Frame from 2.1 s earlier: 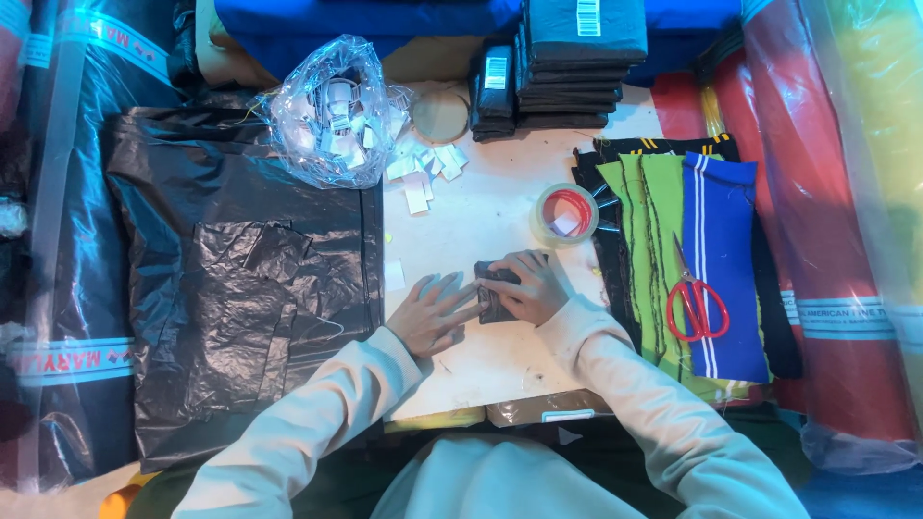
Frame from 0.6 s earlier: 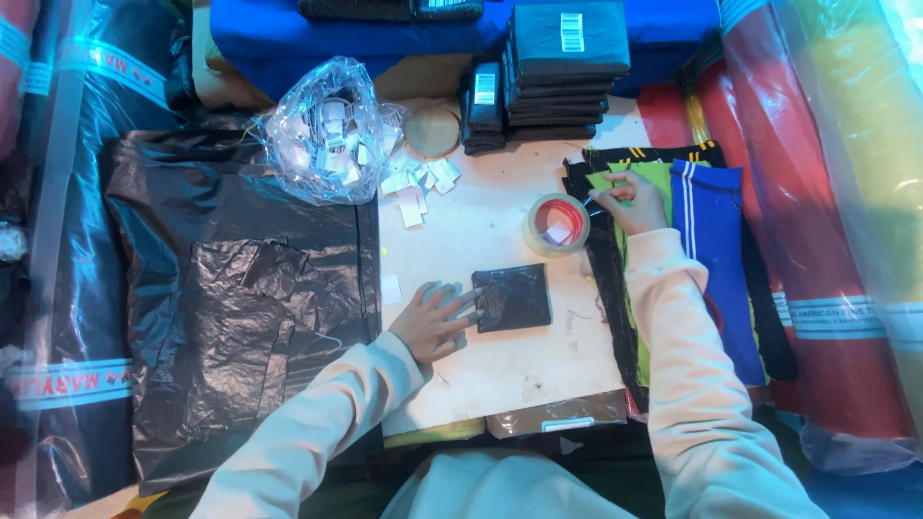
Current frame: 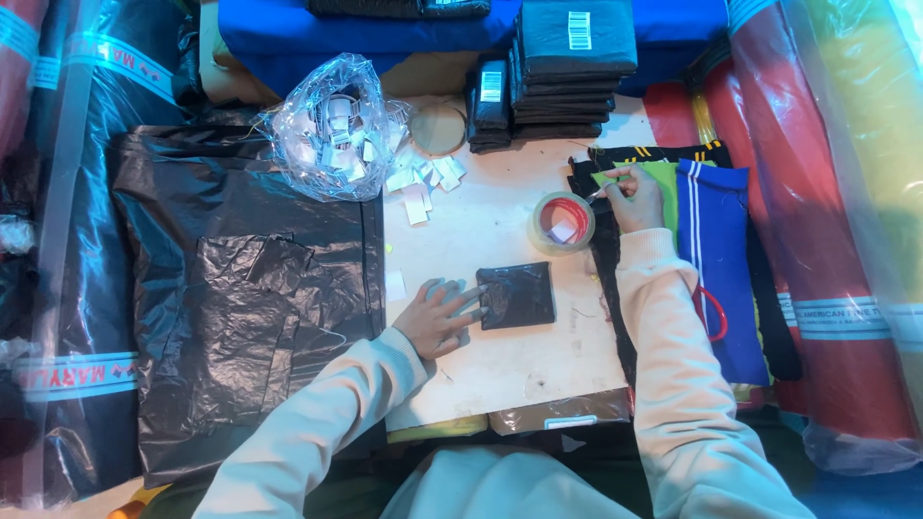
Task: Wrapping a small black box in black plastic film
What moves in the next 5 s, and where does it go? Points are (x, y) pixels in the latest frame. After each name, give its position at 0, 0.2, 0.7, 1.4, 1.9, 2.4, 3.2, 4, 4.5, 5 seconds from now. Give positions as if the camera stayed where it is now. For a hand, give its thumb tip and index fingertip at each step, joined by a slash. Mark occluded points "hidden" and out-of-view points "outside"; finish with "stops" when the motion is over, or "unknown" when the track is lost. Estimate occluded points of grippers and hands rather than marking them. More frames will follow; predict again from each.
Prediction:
small box wrapped in black plastic: (515, 296) (514, 295) (513, 295) (514, 295) (514, 295) (513, 295) (513, 293) (513, 294) (500, 296) (483, 287)
strip of clear tape: (598, 192) (597, 184) (488, 284) (486, 290) (487, 293) hidden hidden hidden hidden hidden
left hand: (457, 335)/(473, 317) (457, 336)/(476, 317) (460, 336)/(480, 316) (464, 336)/(479, 316) (463, 336)/(474, 319) (465, 339)/(475, 319) (465, 340)/(485, 315) (460, 305)/(462, 282) (484, 290)/(465, 256) (474, 290)/(485, 262)
right hand: (605, 186)/(602, 175) (592, 193)/(597, 176) (494, 292)/(496, 276) (497, 298)/(491, 280) (491, 303)/(490, 280) (492, 291)/(497, 298) (490, 299)/(497, 306) (511, 287)/(510, 287) (505, 312)/(533, 270) (502, 293)/(504, 275)

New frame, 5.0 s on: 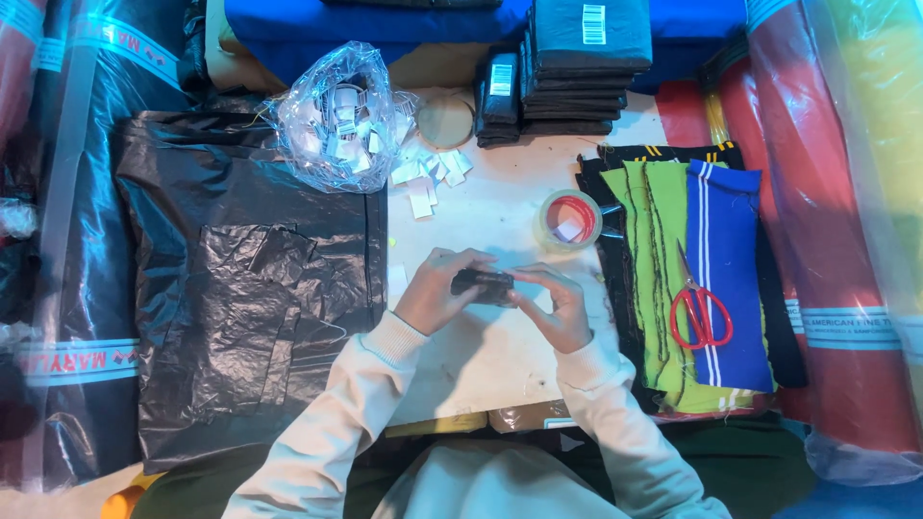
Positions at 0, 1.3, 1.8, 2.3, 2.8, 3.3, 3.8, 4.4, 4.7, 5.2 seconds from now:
small box wrapped in black plastic: (487, 287) (500, 288) (504, 287) (505, 287) (507, 286) (487, 274) (497, 257) (482, 279) (480, 282) (493, 286)
left hand: (477, 290)/(490, 262) (503, 285)/(505, 288) (509, 289)/(504, 295) (515, 290)/(508, 288) (514, 283)/(513, 282) (449, 268)/(446, 237) (460, 272)/(464, 269) (492, 290)/(461, 252) (498, 304)/(464, 256) (481, 288)/(477, 246)
right hand: (506, 294)/(509, 276) (516, 284)/(519, 279) (515, 285)/(522, 278) (515, 285)/(520, 277) (529, 279)/(517, 268) (514, 276)/(513, 263) (513, 270)/(523, 255) (486, 262)/(464, 249) (479, 270)/(464, 251) (504, 297)/(508, 263)

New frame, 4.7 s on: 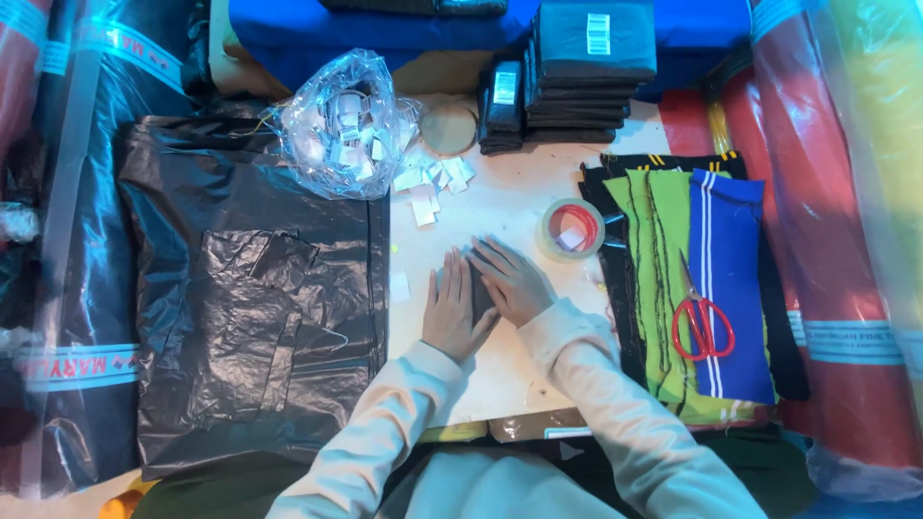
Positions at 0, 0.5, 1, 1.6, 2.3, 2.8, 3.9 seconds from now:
white barcode sticker: hidden hidden hidden hidden hidden (348, 136) (502, 297)
left hand: (499, 310)/(466, 262) (482, 294)/(478, 252) (486, 303)/(466, 261) (363, 162)/(368, 144) (364, 148)/(357, 143) (358, 152)/(359, 156) (484, 305)/(488, 307)
right hand: (480, 276)/(466, 257) (506, 304)/(510, 270) (490, 300)/(494, 259) (492, 300)/(490, 265) (492, 299)/(493, 263) (493, 299)/(497, 264) (495, 307)/(497, 295)

